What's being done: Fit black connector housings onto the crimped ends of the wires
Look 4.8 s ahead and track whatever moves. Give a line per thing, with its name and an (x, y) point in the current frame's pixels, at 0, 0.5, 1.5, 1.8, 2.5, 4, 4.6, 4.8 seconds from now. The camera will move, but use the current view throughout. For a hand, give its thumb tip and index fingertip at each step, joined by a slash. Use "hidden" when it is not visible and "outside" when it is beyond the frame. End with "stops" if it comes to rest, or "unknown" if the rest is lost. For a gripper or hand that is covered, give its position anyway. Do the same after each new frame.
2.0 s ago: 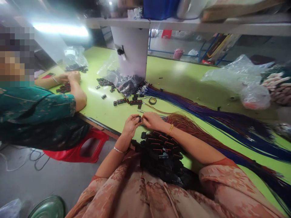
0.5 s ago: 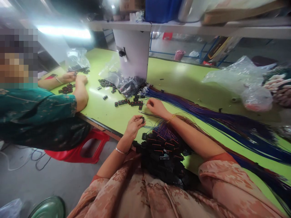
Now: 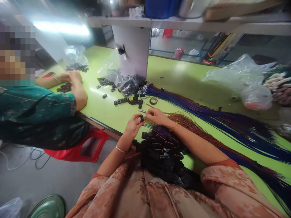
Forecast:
black connector housing: (140, 107) (140, 107) (140, 107) (140, 107) (132, 105) (137, 118) stops
left hand: (142, 118)/(140, 115) (142, 118)/(141, 115) (182, 150)/(184, 142) (156, 121)/(158, 120) (134, 108)/(133, 104) (137, 117)/(138, 115) stops
right hand: (147, 116)/(148, 118) (147, 118)/(148, 120) (144, 123)/(145, 124) (141, 124)/(141, 125) (142, 119)/(141, 120) stops

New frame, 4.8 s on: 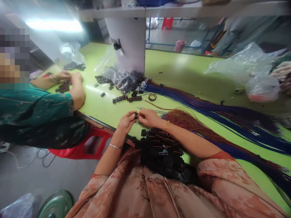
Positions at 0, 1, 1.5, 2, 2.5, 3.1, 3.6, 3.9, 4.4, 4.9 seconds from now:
blue crimped wire: hidden (144, 110) (143, 108) (143, 114) (144, 114) (145, 115) (144, 114) (148, 116) (148, 116) hidden
brown crimped wire: hidden hidden hidden hidden hidden hidden hidden (152, 104) (151, 103) (147, 110)
pair of thin crimped wires: (139, 120) (143, 123) stops
right hand: (140, 118)/(140, 119) (146, 109)/(147, 109) (143, 108)/(143, 109) (143, 115)/(143, 115) (143, 115)/(143, 116) (143, 115)/(143, 116) (143, 115)/(144, 117) (154, 103)/(154, 104) (152, 101)/(152, 103) (145, 111)/(145, 112)

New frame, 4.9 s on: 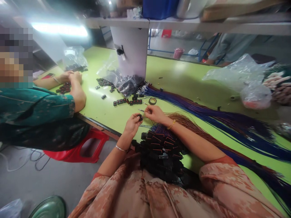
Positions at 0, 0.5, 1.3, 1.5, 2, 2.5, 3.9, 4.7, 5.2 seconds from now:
black connector housing: (131, 103) (131, 103) (131, 103) (131, 103) (131, 103) (132, 102) (140, 119) stops
pair of thin crimped wires: hidden hidden hidden hidden (138, 125) (140, 124) (143, 124) stops
left hand: (140, 117)/(138, 115) (140, 117)/(139, 115) (142, 117)/(140, 115) (144, 118)/(143, 115) (164, 133)/(167, 130) (134, 105)/(135, 104) (140, 119)/(140, 116) (143, 122)/(141, 118) (141, 120)/(139, 117)
right hand: (146, 114)/(146, 115) (146, 116)/(147, 118) (146, 118)/(146, 119) (146, 114)/(147, 117) (146, 126)/(146, 128) (145, 120)/(144, 120) (143, 124)/(147, 127) (145, 126)/(148, 128) (144, 121)/(145, 124)

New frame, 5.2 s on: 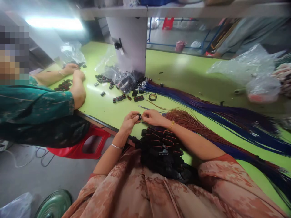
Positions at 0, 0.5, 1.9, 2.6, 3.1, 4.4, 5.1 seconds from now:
blue crimped wire: hidden (146, 108) (147, 115) (147, 116) (148, 117) (150, 118) hidden
brown crimped wire: hidden hidden hidden hidden hidden (146, 108) (148, 114)
right hand: (143, 118)/(145, 121) (147, 108)/(147, 109) (146, 114)/(147, 116) (146, 117)/(148, 119) (146, 118)/(147, 119) (145, 108)/(145, 109) (147, 114)/(149, 117)

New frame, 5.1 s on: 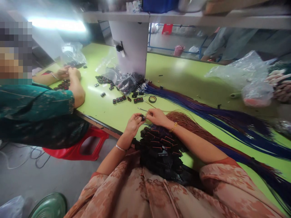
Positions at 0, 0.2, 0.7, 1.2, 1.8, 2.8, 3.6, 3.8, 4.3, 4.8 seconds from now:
black connector housing: (136, 101) (136, 101) (136, 101) (136, 101) (136, 99) (135, 116) stops
pair of thin crimped wires: hidden hidden hidden (137, 122) (137, 121) (138, 120) (139, 121) (139, 121) (143, 123) (143, 123)
left hand: (143, 117)/(140, 115) (144, 118)/(141, 116) (145, 119)/(142, 117) (187, 153)/(183, 147) (136, 102)/(137, 99) (135, 118)/(136, 111) (138, 120)/(138, 114) (137, 119)/(137, 114) (136, 120)/(136, 113) (138, 116)/(137, 114)
right hand: (147, 116)/(149, 119) (147, 117)/(148, 120) (147, 119)/(148, 120) (142, 122)/(142, 122) (141, 121)/(140, 122) (141, 119)/(140, 119) (140, 120)/(140, 120) (140, 120)/(140, 120) (147, 110)/(147, 110) (148, 110)/(147, 110)

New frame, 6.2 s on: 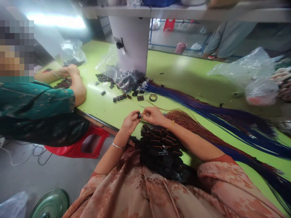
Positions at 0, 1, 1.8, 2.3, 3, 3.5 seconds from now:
brown crimped wire: hidden (150, 101) (146, 108) (147, 114) (147, 116) hidden
left hand: (138, 115)/(138, 112) (141, 115)/(140, 113) (141, 115)/(140, 112) (141, 115)/(140, 112) (143, 115)/(141, 113) (160, 127)/(161, 123)
right hand: (144, 116)/(144, 117) (148, 103)/(147, 105) (146, 109)/(145, 110) (145, 115)/(147, 117) stops

